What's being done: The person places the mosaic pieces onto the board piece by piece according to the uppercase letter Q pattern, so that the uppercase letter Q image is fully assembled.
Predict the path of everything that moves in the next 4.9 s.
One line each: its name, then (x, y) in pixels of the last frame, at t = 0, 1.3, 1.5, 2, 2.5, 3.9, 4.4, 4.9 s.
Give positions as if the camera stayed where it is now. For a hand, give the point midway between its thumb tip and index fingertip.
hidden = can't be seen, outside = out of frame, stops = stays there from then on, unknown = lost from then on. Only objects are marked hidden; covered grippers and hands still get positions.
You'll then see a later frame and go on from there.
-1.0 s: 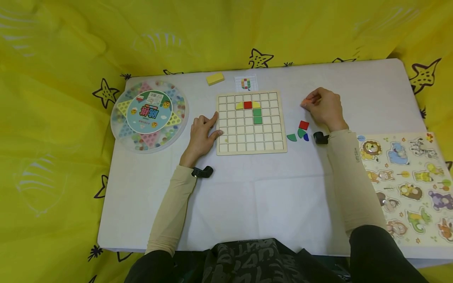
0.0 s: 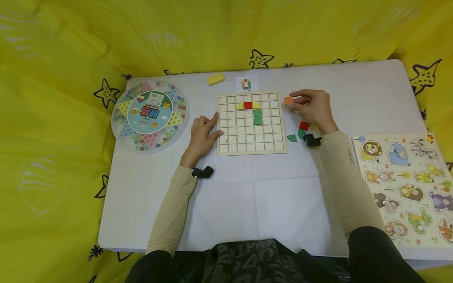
orange square mosaic tile: (288, 101) (252, 105) (249, 108) (243, 112) (241, 113) stops
right hand: (293, 101) (256, 106) (253, 107) (247, 111) (246, 113) (245, 113) (270, 104) (317, 101)

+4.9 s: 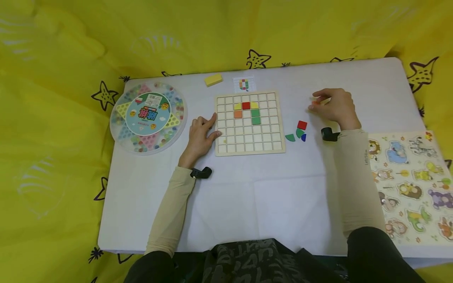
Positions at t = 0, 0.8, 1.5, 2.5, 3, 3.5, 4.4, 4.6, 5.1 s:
orange square mosaic tile: (316, 104) (316, 106) (306, 100) (275, 105) (263, 108) (252, 112) (241, 119) stops
right hand: (315, 100) (321, 105) (308, 100) (280, 105) (267, 108) (257, 112) (244, 120) stops

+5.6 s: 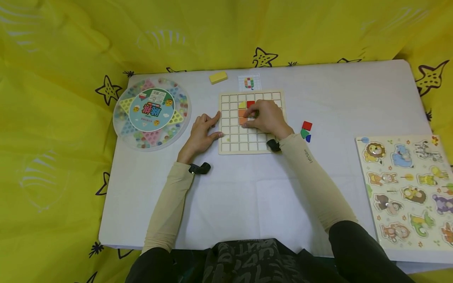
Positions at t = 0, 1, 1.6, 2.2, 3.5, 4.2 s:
green quarter-circle mosaic tile: (294, 137) (294, 137) (295, 137) (293, 132) (264, 120) (249, 123)
right hand: (246, 122) (289, 117) (301, 139) (299, 135) (269, 122) (254, 124)

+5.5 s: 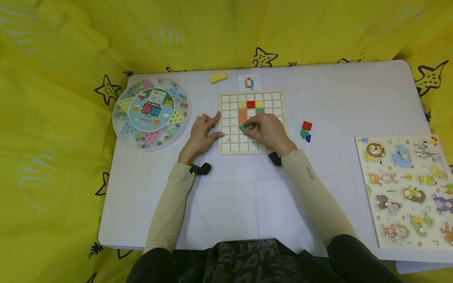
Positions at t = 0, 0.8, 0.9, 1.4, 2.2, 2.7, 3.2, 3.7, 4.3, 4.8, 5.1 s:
red square mosaic tile: (306, 126) (306, 126) (306, 126) (307, 125) (308, 125) (302, 122) (287, 121) (274, 125) (264, 127) (256, 127) (254, 128)
right hand: (248, 130) (252, 129) (259, 126) (305, 121) (316, 123) (307, 118) (293, 121) (279, 125) (268, 128) (261, 129) (259, 130)

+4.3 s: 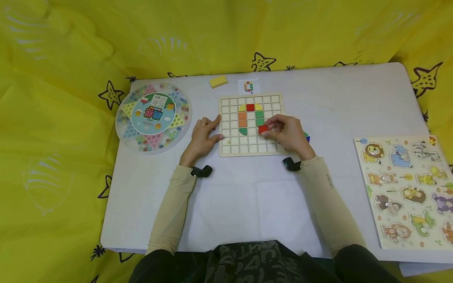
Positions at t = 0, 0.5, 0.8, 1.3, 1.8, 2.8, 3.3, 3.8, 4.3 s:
red square mosaic tile: (263, 129) (256, 129) (253, 130) stops
green quarter-circle mosaic tile: (306, 134) (306, 134) (306, 134) (306, 134) (306, 134) (304, 133) (303, 133) (299, 126) (300, 122)
right hand: (268, 130) (261, 131) (259, 132) (257, 132) (257, 132) (301, 128) (305, 134) (304, 128) (302, 126)

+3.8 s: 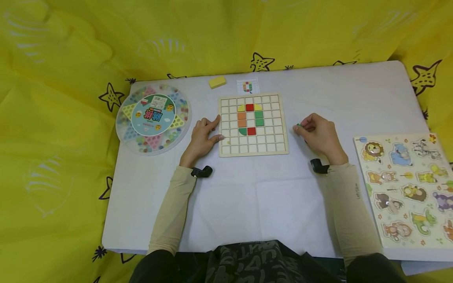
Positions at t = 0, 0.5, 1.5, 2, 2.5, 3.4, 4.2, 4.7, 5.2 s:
green quarter-circle mosaic tile: (298, 126) (299, 121) (291, 117) (283, 122) (276, 122) (263, 127) (260, 129) stops
right hand: (303, 127) (301, 125) (291, 117) (285, 122) (278, 123) (265, 129) (262, 131) (264, 130) (274, 128)

